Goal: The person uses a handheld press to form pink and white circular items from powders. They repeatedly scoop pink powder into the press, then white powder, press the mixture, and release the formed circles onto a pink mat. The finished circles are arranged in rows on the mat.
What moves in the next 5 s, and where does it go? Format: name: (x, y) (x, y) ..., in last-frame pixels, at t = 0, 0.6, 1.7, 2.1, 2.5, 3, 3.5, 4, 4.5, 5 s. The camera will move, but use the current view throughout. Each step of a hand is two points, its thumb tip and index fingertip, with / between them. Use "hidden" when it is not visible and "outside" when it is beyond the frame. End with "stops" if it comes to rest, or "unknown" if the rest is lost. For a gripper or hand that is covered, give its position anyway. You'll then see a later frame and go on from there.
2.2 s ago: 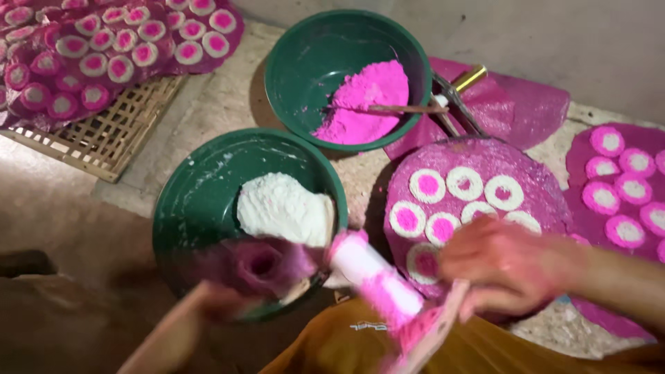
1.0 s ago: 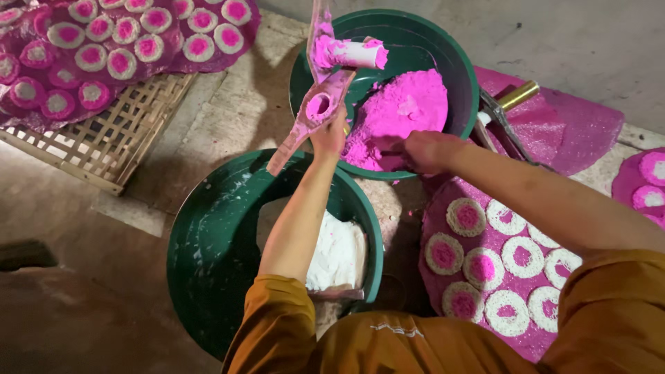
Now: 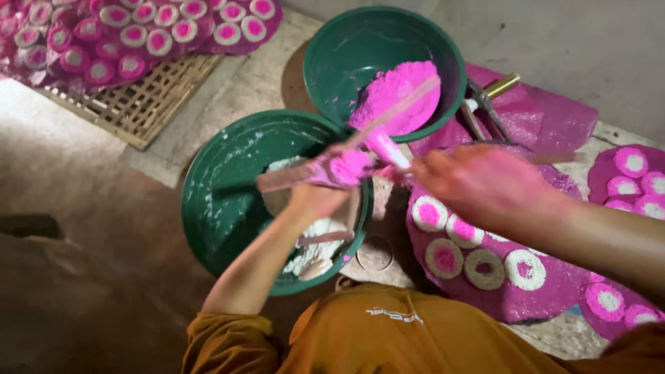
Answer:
wooden dough press with brass nozzle, pink-stained: (348, 158) (330, 158) (376, 181) (339, 187) (323, 181) (341, 174) (458, 269) (544, 331) outside (643, 291)
wooden-handled spatula coated in pink dough: (457, 164) (467, 182) (449, 179) (468, 190) (424, 186) (406, 150) (392, 120) (392, 120) hidden hidden
round tray with pink mat and dough rings: (497, 237) (497, 237) (497, 237) (497, 237) (497, 237) (497, 237) (497, 237) (497, 237) (521, 252) (519, 254)
left hand: (362, 174)/(359, 151) (350, 167)/(333, 150) (374, 187)/(360, 149) (358, 201)/(346, 170) (330, 189)/(320, 175) (343, 213)/(347, 199) (449, 292)/(442, 262) (535, 358)/(547, 331) (444, 265)/(427, 239) (452, 195)/(452, 180)
right hand: (440, 183)/(414, 163) (489, 211)/(456, 188) (437, 203)/(423, 188) (468, 213)/(447, 198) (407, 201)/(395, 192) (391, 115)/(384, 56) (553, 309)/(585, 282) outside/(652, 315) outside/(653, 332) outside/(612, 311)

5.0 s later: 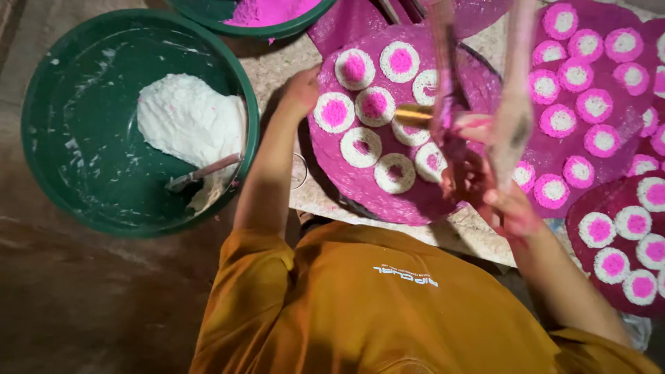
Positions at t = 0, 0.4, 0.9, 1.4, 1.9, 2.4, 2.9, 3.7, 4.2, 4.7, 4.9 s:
wooden dough press with brass nozzle, pink-stained: (473, 125) (411, 139) (382, 107) (374, 107) (424, 136) (414, 135) (462, 130) (452, 98) (424, 87) (486, 83) (477, 82)
round tray with pink mat and dough rings: (403, 123) (393, 109) stops
left hand: (321, 71)/(321, 54) (300, 72)/(344, 29) (277, 52)/(288, 42) (259, 40)/(286, 43) (337, 67)/(352, 64) (332, 57)/(351, 62) (391, 52)/(403, 55) (377, 16)/(391, 20) (346, 8)/(362, 18) outside/(429, 0) outside/(425, 11)
right hand: (487, 196)/(456, 154) (456, 150)/(418, 166) (414, 114)/(410, 140) (403, 125)/(409, 146) (460, 154)/(442, 176) (448, 157)/(440, 171) (495, 152)/(483, 185) (488, 111)/(476, 145) (455, 107)/(452, 129) (530, 99)/(508, 137) (509, 98)/(499, 125)

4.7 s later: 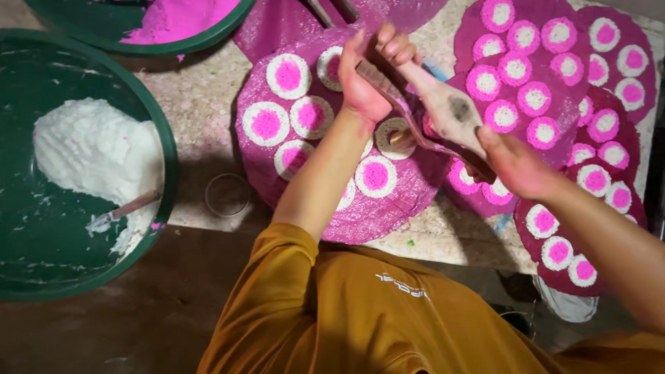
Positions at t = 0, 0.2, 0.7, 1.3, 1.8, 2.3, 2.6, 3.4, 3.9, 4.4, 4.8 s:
wooden dough press with brass nozzle, pink-stained: (443, 112) (433, 111) (434, 101) (413, 69) outside outside outside stops
left hand: (360, 29)/(381, 43) (361, 33)/(377, 51) (378, 12)/(392, 24) outside/(355, 5) (277, 53)/(287, 37) (272, 222)/(275, 207) (287, 218)/(292, 210) (396, 254)/(404, 253) (582, 334)/(586, 330) outside/(664, 311) outside
right hand: (487, 129)/(470, 162) (467, 129)/(460, 151) (470, 117)/(454, 144) (449, 82)/(444, 102) outside/(474, 9) (409, 39)/(426, 20) (445, 58)/(455, 41) (484, 301)/(486, 291) outside outside outside

